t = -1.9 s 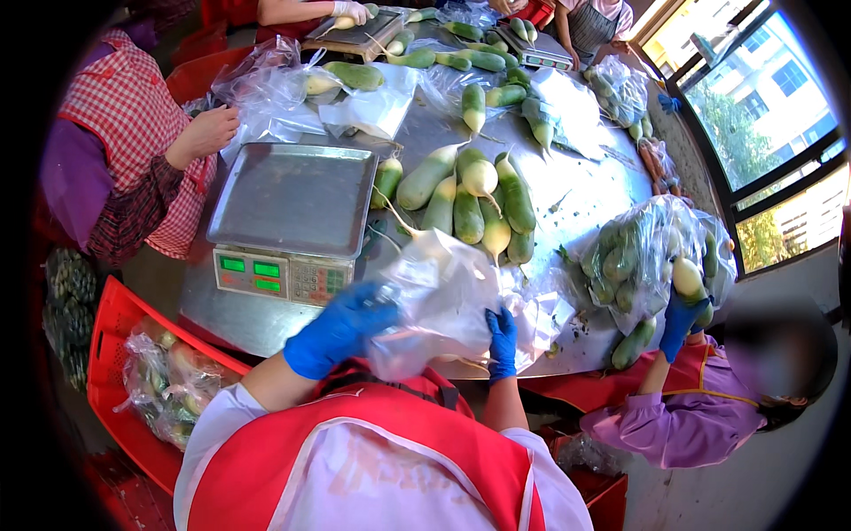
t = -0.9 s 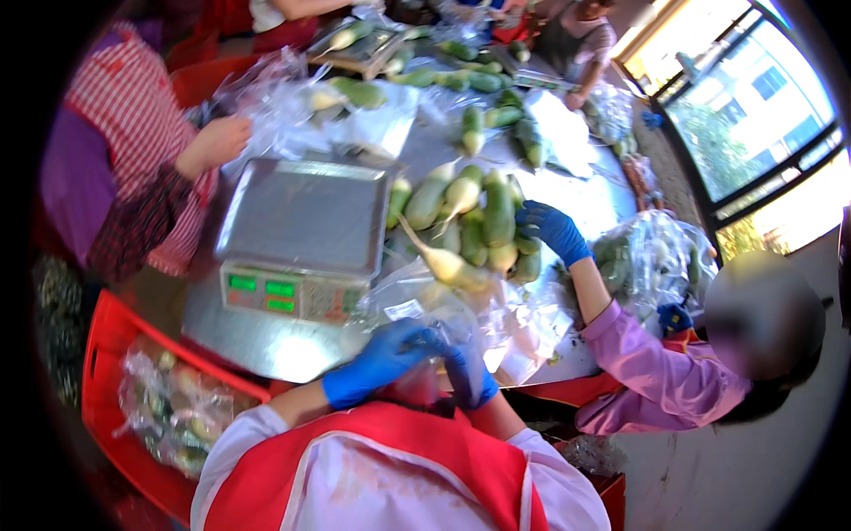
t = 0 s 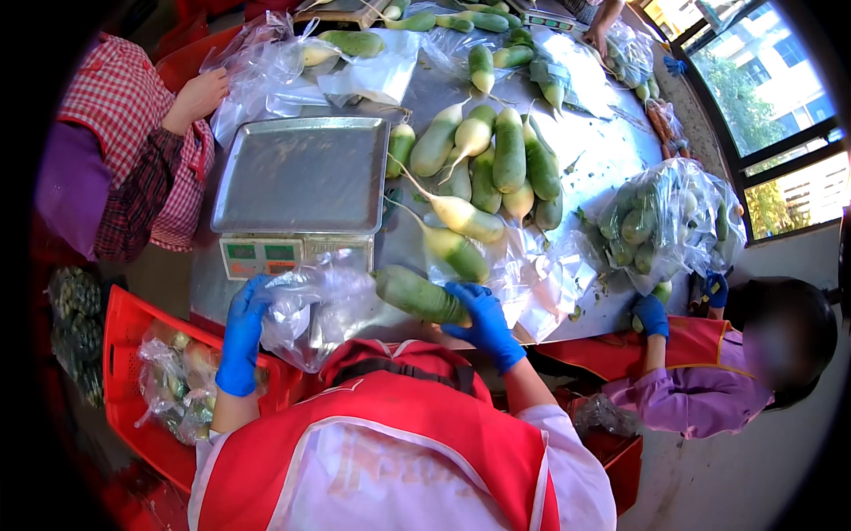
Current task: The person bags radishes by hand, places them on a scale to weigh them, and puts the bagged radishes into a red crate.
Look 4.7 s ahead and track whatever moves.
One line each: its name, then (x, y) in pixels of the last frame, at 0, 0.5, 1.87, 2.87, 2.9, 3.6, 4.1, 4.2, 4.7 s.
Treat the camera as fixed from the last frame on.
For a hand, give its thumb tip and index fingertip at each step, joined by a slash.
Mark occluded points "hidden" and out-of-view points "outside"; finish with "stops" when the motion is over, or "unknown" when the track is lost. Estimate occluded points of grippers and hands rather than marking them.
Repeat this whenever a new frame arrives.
clear plastic bag: (316, 308) (352, 265) (503, 240) (445, 288) (447, 287) (479, 286) (449, 316) (444, 316) (434, 313)
green and white radish: (420, 295) (495, 280) (472, 327) (468, 321) (468, 321) (476, 289) (458, 309) (454, 314) (451, 309)
left hand: (272, 294)/(281, 282) (309, 221)/(321, 202) (360, 181)/(379, 168) (424, 244)/(433, 246) (432, 253)/(440, 252) (415, 348)/(432, 339) (373, 312)/(384, 307) (372, 308)/(383, 304) (340, 336)/(342, 316)
right hand: (446, 318)/(452, 288) (511, 332)/(488, 292) (506, 374)/(467, 322) (513, 356)/(468, 321) (511, 351)/(468, 321) (496, 295)/(469, 275) (489, 339)/(489, 333) (504, 341)/(511, 324) (519, 323)/(518, 309)

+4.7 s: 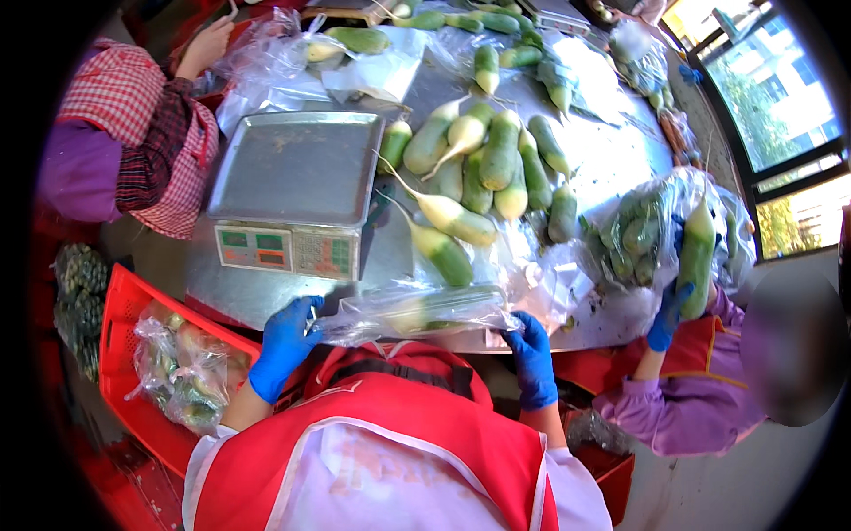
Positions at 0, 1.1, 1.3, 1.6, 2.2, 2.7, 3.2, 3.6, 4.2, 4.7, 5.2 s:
clear plastic bag: (415, 313) (384, 315) (369, 309) (343, 313) (354, 340) (319, 322) (398, 350) (379, 340) (373, 330) (347, 320) (359, 319)
green and white radish: (432, 311) (392, 318) (370, 314) hidden hidden hidden hidden hidden (356, 325) (340, 323) (348, 320)
left hand: (320, 329)/(323, 310) (323, 309)/(341, 299) (338, 325)/(364, 320) (360, 352)/(388, 354) (339, 365)/(371, 367) (337, 355)/(364, 350) (345, 330)/(370, 324) (415, 325)/(427, 315) (295, 298)/(317, 299) (248, 339)/(283, 339) (258, 338)/(294, 337)
right hand: (503, 331)/(503, 316) (300, 166)/(283, 171) (308, 155)/(283, 167) (349, 193)/(312, 216) (410, 257)/(400, 236) (395, 349)/(403, 316) (434, 334)/(433, 322) (441, 316)/(430, 304) (489, 330)/(479, 326) (515, 342)/(502, 335) (514, 331)/(497, 308)

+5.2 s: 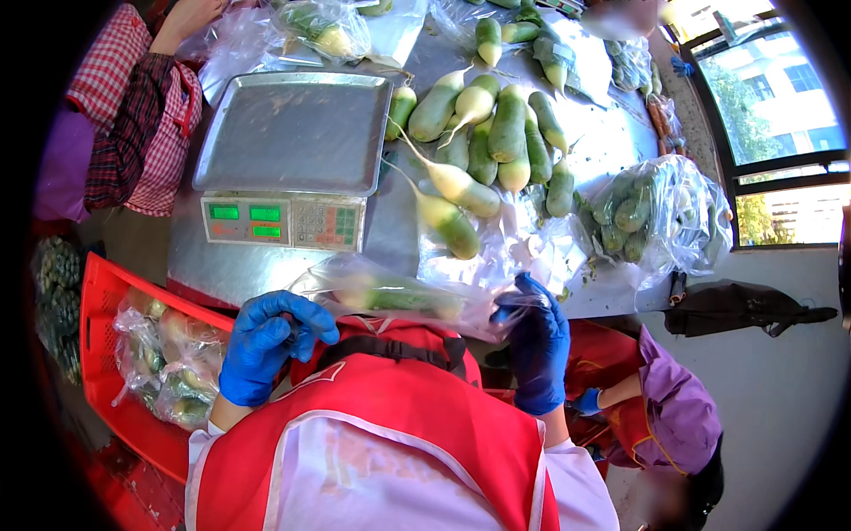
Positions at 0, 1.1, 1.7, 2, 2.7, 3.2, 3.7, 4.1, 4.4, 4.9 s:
clear plastic bag: (410, 295) (399, 286) (375, 275) (386, 276) (461, 98) (387, 28) (397, 27) stops
green and white radish: (396, 296) hidden hidden (378, 285) (444, 108) (387, 37) stops
left hand: (283, 323)/(319, 316) (364, 290)/(363, 284) (401, 314)/(404, 308) (313, 246)/(334, 243) (272, 261)/(297, 251) (258, 301)/(266, 295) (315, 273)/(331, 273) (353, 278)/(368, 281) (382, 281)/(397, 283) (339, 291)/(348, 291)
right hand: (541, 301)/(521, 278) (415, 302)/(414, 301) (402, 283)/(382, 277) (412, 298)/(409, 294) outside (400, 12)/(388, 12) unknown

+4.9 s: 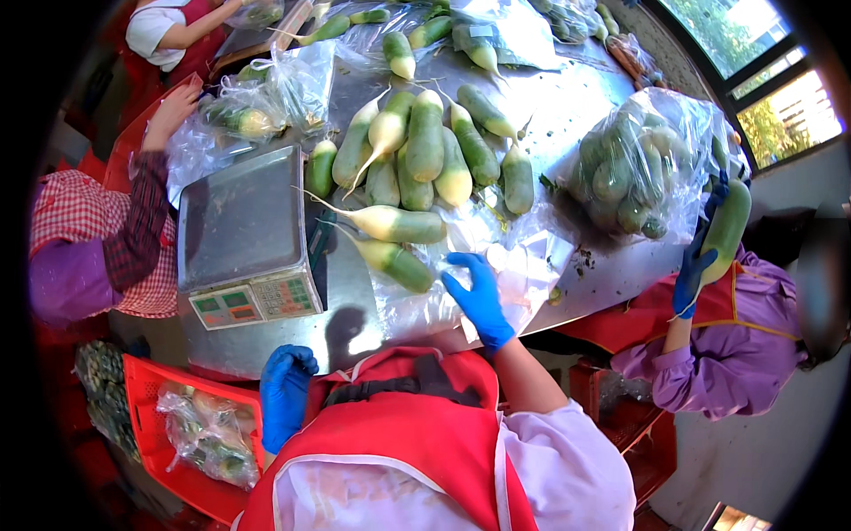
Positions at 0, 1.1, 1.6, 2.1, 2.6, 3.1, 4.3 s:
clear plastic bag: (472, 285) (462, 286) (408, 275) (398, 254) (371, 269) (412, 338) (333, 357)
left hand: (289, 357)/(299, 354) (441, 301)/(444, 268) (340, 246)/(354, 238) (325, 247)/(345, 263) (277, 245)/(293, 236) (394, 328)/(390, 319) (299, 380)/(304, 369)
right hand: (441, 280)/(449, 259) (514, 286)/(492, 279) (487, 281)/(482, 280) (471, 222)/(410, 269) (439, 266)/(431, 275) (403, 309)/(398, 301) (419, 153)/(445, 121)

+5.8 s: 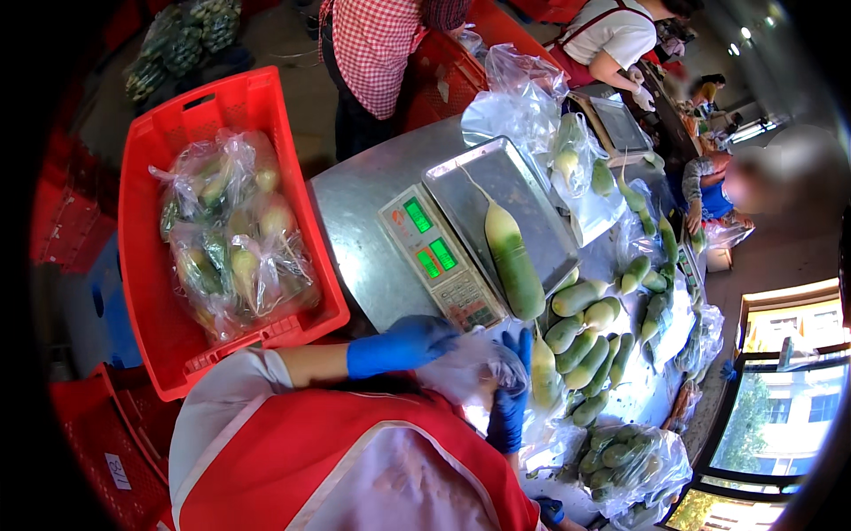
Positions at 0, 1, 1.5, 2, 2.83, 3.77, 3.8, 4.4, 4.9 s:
clear plastic bag: (468, 368) (465, 377) (446, 363) (478, 379) (471, 388) (521, 400) (522, 398) (518, 445) (487, 403)
green and white radish: (513, 259) (514, 250) (556, 356) (495, 404) (495, 403) (544, 406) (542, 404) (518, 406) (503, 407)
left hand: (452, 350)/(455, 337) (450, 361)/(460, 346) (453, 328)/(460, 338) (483, 340)/(480, 355) (432, 341)/(450, 335) (550, 436)/(532, 436) (552, 437)/(534, 435) (528, 438)/(517, 445) (474, 391)/(472, 381)
right hand: (497, 380)/(520, 336) (512, 284)/(535, 262) (532, 395)/(510, 342) (480, 432)/(503, 397) (511, 426)/(515, 427) (539, 460)/(550, 434) (532, 460)/(546, 434) (543, 435)/(549, 405) (499, 430)/(497, 433)

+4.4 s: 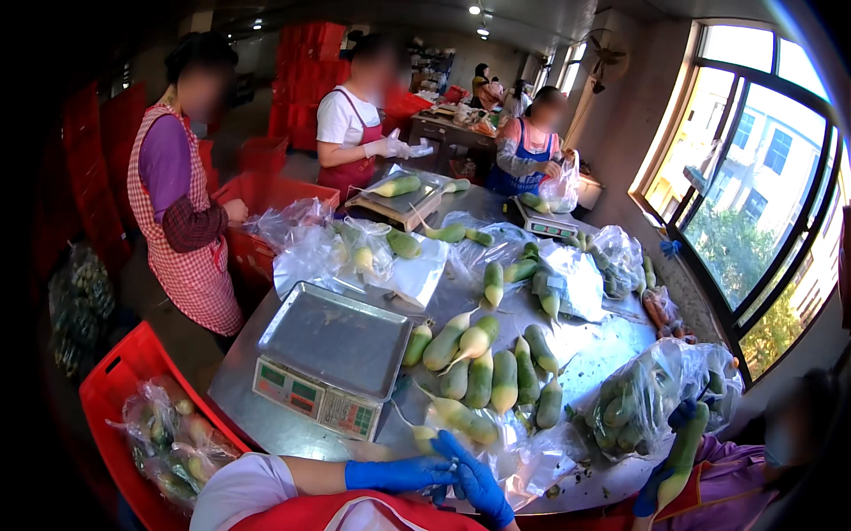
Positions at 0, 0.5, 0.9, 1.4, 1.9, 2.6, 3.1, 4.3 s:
clear plastic bag: (445, 489) (423, 474) (418, 473) (413, 465) (411, 469) (389, 261) (376, 265) (376, 265)
green and white radish: (386, 458) (399, 468) (408, 473) (392, 465) (365, 459) (390, 265) (376, 268) (376, 268)
left hand: (455, 478)/(462, 489) (409, 473)/(408, 467) (398, 447)/(406, 454) (414, 435)/(430, 441) (392, 430)/(411, 437) (291, 442)/(302, 440) (314, 446)/(326, 446) (391, 407)/(417, 410)
right hand: (458, 468)/(447, 443) (451, 487)/(457, 491) (466, 483)/(467, 478) (451, 483)/(450, 478) (489, 468)/(471, 474) (444, 244)/(437, 249) (430, 420)/(433, 406) (438, 479)/(450, 456)

